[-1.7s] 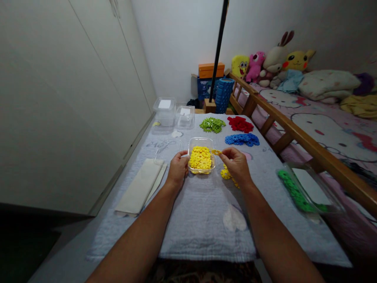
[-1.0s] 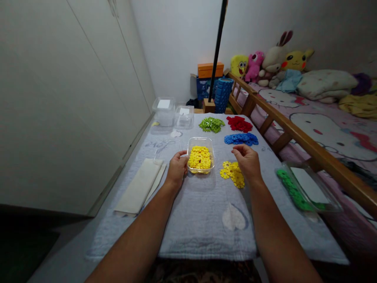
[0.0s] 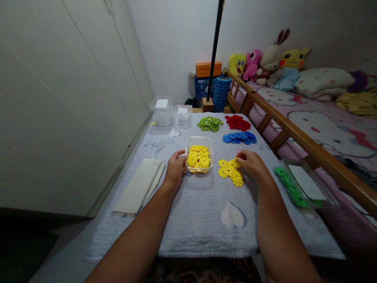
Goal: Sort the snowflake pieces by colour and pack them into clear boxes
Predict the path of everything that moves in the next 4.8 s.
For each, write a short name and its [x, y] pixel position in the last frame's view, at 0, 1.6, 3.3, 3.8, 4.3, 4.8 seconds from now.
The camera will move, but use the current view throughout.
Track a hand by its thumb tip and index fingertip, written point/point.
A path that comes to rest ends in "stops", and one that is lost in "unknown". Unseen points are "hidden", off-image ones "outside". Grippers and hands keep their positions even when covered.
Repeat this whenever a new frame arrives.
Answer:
yellow snowflake piece: hidden hidden hidden [234, 159] [212, 151] hidden

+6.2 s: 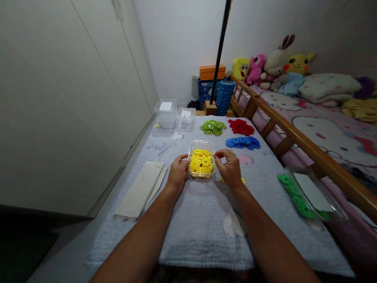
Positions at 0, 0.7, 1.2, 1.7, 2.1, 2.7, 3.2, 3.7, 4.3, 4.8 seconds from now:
yellow snowflake piece: hidden [233, 173] [232, 171] [219, 155] hidden hidden hidden hidden hidden hidden
yellow snowflake piece: hidden hidden hidden hidden hidden hidden [228, 174] [231, 165] hidden hidden
right hand: [216, 157]/[215, 159] [234, 168]/[234, 170] [234, 171]/[236, 170] [222, 156]/[221, 158] [222, 155]/[220, 155] [226, 180]/[226, 176] [226, 170]/[226, 170] [231, 160]/[233, 160] [225, 156]/[224, 155] [226, 173]/[226, 171]

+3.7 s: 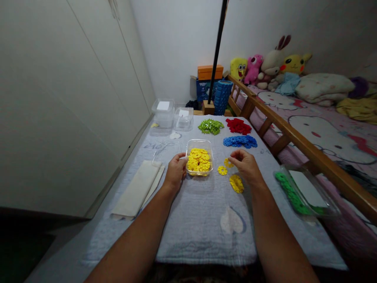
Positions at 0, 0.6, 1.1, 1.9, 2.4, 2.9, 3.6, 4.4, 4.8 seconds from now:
yellow snowflake piece: [222, 170] [222, 170] [222, 170] [215, 152] hidden hidden hidden hidden hidden
yellow snowflake piece: hidden hidden hidden hidden hidden hidden [226, 166] [209, 152] hidden
right hand: [228, 158]/[231, 158] [222, 154]/[221, 153] [223, 171]/[223, 169] [220, 154]/[222, 156] [219, 150]/[220, 149] [234, 177]/[233, 170] [226, 171]/[224, 166] [210, 148]/[210, 148] [228, 173]/[228, 168]

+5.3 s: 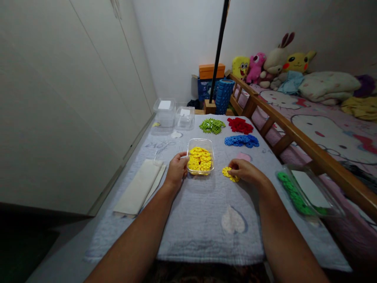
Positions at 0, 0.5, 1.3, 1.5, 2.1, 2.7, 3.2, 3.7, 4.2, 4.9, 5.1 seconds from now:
yellow snowflake piece: [229, 172] [226, 156] hidden hidden hidden hidden hidden hidden hidden hidden hidden
yellow snowflake piece: [226, 171] [226, 171] [226, 171] [225, 169] [224, 161] hidden hidden hidden hidden hidden hidden
yellow snowflake piece: [234, 178] [234, 178] [234, 178] [234, 178] [234, 178] [234, 178] [234, 178] [233, 176] [211, 157] hidden hidden
left hand: [190, 158]/[188, 155] [190, 158]/[189, 155] [190, 158]/[189, 155] [190, 158]/[189, 155] [190, 158]/[188, 155] [190, 158]/[189, 155] [190, 158]/[188, 155] [190, 158]/[189, 155] [189, 158]/[188, 155] [182, 156]/[182, 150] [177, 156]/[178, 148]
right hand: [229, 173]/[229, 172] [229, 156]/[231, 157] [223, 150]/[221, 150] [227, 167]/[228, 166] [226, 161]/[230, 162] [209, 147]/[209, 147] [232, 174]/[232, 170] [232, 177]/[235, 174] [214, 155]/[215, 154] [222, 159]/[221, 160] [222, 159]/[221, 160]

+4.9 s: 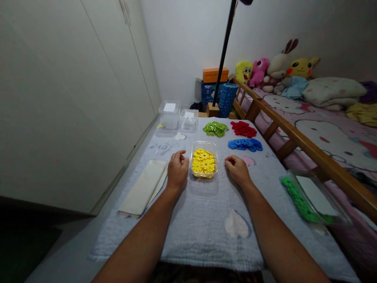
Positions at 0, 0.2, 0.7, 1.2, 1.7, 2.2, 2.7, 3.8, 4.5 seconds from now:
clear plastic lid: [168, 153] [168, 153] [168, 152] [170, 149] [171, 139] [171, 130] [204, 147] [205, 156] [206, 157]
left hand: [186, 158]/[187, 153] [181, 158]/[183, 151] [174, 163]/[173, 158] [172, 155]/[172, 152] [173, 151]/[173, 152] [175, 148]/[170, 151] [191, 157]/[187, 156] [194, 161]/[191, 163] [195, 163]/[190, 160]
right hand: [226, 162]/[225, 163] [226, 163]/[225, 164] [225, 163]/[224, 165] [225, 164]/[223, 165] [225, 164]/[224, 165] [226, 161]/[225, 163] [215, 163]/[216, 155] stops

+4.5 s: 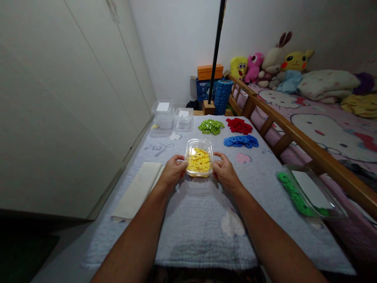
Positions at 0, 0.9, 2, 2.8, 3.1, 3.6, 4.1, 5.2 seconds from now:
right hand: [210, 163]/[212, 156] [206, 169]/[211, 158] [207, 170]/[210, 158] [210, 162]/[211, 159] [210, 164]/[212, 159] [208, 165]/[210, 159] [208, 166]/[210, 158] [208, 161]/[213, 167]

